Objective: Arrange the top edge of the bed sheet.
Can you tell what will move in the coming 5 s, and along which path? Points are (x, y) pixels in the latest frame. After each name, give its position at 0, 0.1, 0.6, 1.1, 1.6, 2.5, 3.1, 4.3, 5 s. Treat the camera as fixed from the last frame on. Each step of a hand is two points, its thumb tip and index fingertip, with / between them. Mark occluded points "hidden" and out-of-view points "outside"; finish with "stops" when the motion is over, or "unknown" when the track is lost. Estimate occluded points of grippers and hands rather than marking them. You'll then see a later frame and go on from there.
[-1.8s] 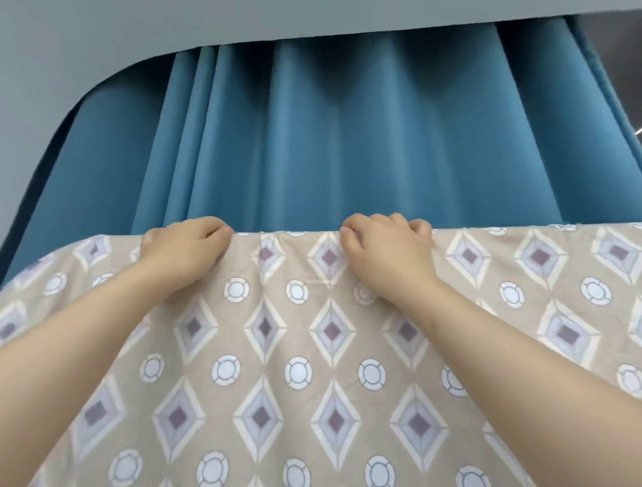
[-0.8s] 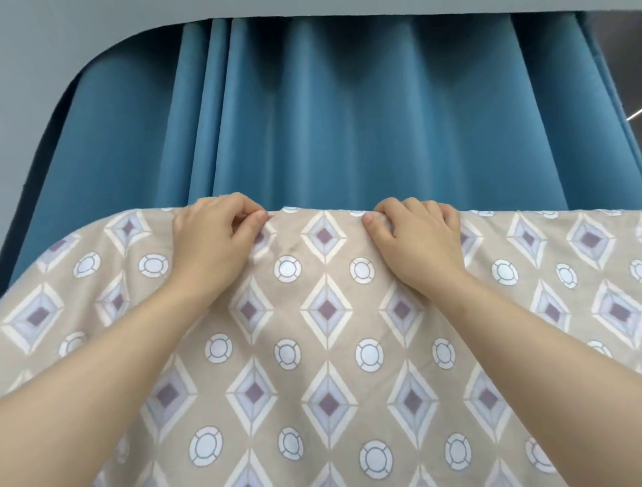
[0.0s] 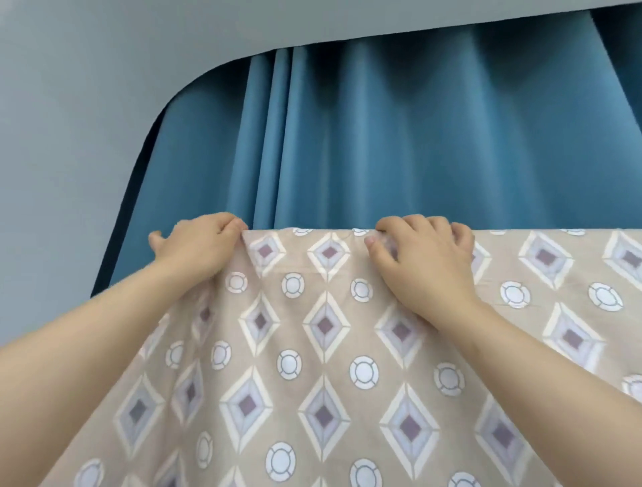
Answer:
beige diamond-patterned bed sheet: (351, 362) (344, 359) (284, 363) (243, 459) outside outside outside outside outside
left hand: (231, 214)/(248, 227) (227, 222)/(246, 228) (167, 220)/(176, 228) (134, 389)/(141, 382) outside outside outside unknown
right hand: (369, 230)/(372, 225) (355, 229)/(354, 225) (304, 229)/(310, 216) (213, 355)/(219, 329) outside outside outside unknown

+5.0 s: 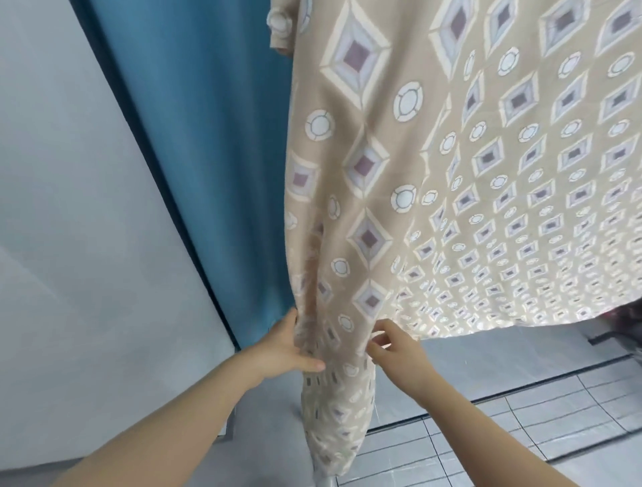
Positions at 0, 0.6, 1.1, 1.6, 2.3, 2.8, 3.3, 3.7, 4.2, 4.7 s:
beige diamond-patterned bed sheet: (461, 176) (455, 182) (460, 197) (460, 228) (521, 184) (521, 184) (521, 184) (521, 184) outside outside
left hand: (329, 362)/(305, 304) (290, 286)/(285, 299) (334, 341)/(334, 340) (374, 389)/(379, 387) outside outside outside outside outside outside
right hand: (364, 342)/(359, 333) (372, 346)/(372, 345) (383, 364)/(382, 362) (431, 403)/(427, 401) outside outside outside outside outside outside

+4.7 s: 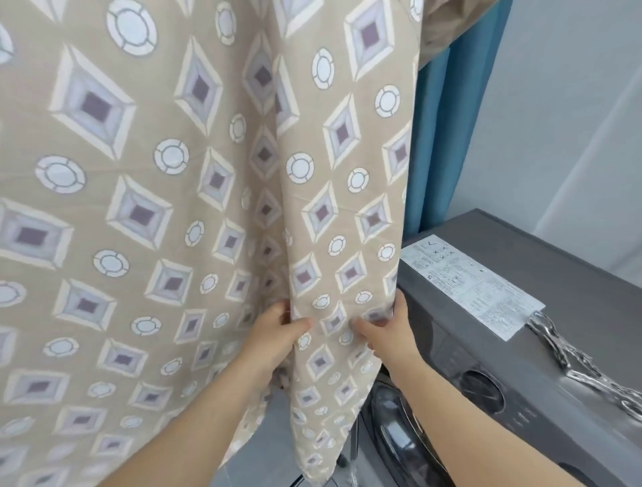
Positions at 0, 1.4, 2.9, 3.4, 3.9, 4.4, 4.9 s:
beige diamond-patterned bed sheet: (191, 231) (192, 220) outside outside outside outside outside
left hand: (312, 317)/(311, 304) (338, 284)/(337, 274) outside outside outside outside outside
right hand: (350, 317)/(379, 290) (374, 297)/(370, 281) outside outside outside outside outside

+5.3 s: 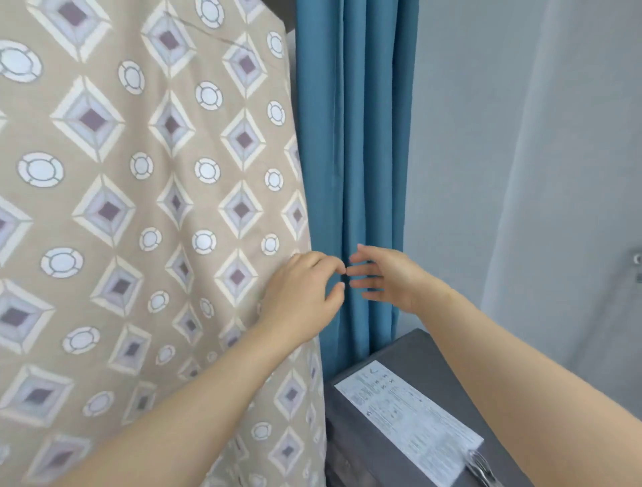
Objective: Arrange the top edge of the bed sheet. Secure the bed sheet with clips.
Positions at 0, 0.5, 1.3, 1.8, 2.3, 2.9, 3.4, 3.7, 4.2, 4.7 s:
large metal clip: outside outside outside outside outside outside outside outside (435, 451) (346, 427)
large metal clip: (481, 469) (481, 469) outside outside outside (468, 475) (451, 482) (441, 480) (368, 456) (308, 474)
left hand: (341, 280)/(344, 268) (450, 447)/(457, 435) outside outside outside outside outside/(428, 450) outside/(420, 464) (355, 415)/(360, 409) (329, 417)/(329, 430)
right hand: (356, 249)/(349, 263) (495, 449)/(489, 458) outside outside outside outside outside outside (442, 463)/(447, 437) (352, 424)/(358, 408)

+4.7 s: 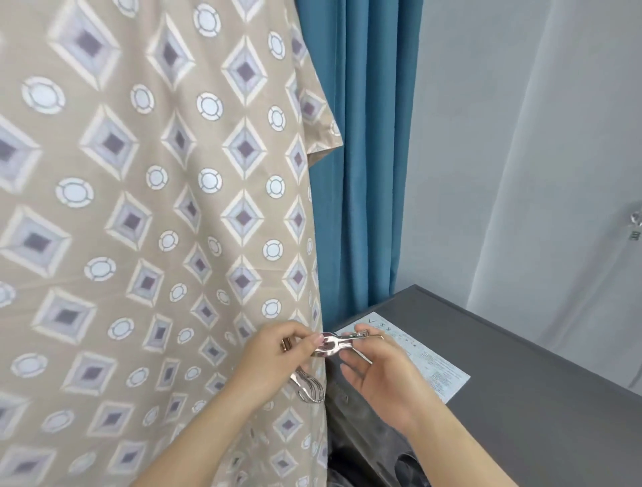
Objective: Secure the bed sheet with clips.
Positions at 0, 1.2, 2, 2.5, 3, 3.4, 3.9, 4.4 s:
beige diamond-patterned bed sheet: (150, 241) (150, 241) (150, 241) (150, 241) (113, 33) (131, 38) (135, 41) (124, 34)
large metal clip: (341, 342) (270, 220) (211, 38) (295, 15) outside outside outside outside
large metal clip: (302, 380) (242, 265) (121, 143) (156, 28) outside outside outside outside
left hand: (324, 335)/(324, 346) (242, 203)/(247, 219) (122, 58)/(118, 54) outside outside outside outside outside
right hand: (346, 343)/(353, 328) (314, 196)/(284, 208) (265, 30)/(231, 38) (338, 22)/(320, 38) (335, 1)/(322, 14) (330, 8)/(319, 21) outside/(314, 4) outside

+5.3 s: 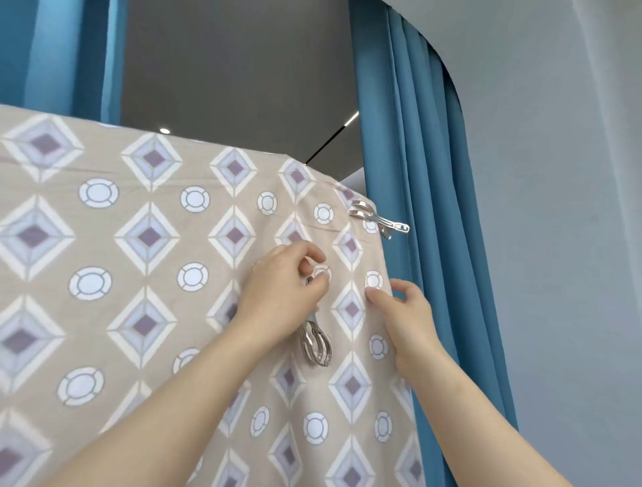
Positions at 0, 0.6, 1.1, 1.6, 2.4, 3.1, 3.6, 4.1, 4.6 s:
beige diamond-patterned bed sheet: (201, 301) (189, 464) outside outside hidden hidden hidden hidden hidden
large metal clip: (313, 333) outside outside hidden hidden hidden hidden hidden hidden
left hand: (326, 273)/(331, 265) outside outside outside unknown
right hand: (365, 289)/(375, 282) outside outside outside unknown

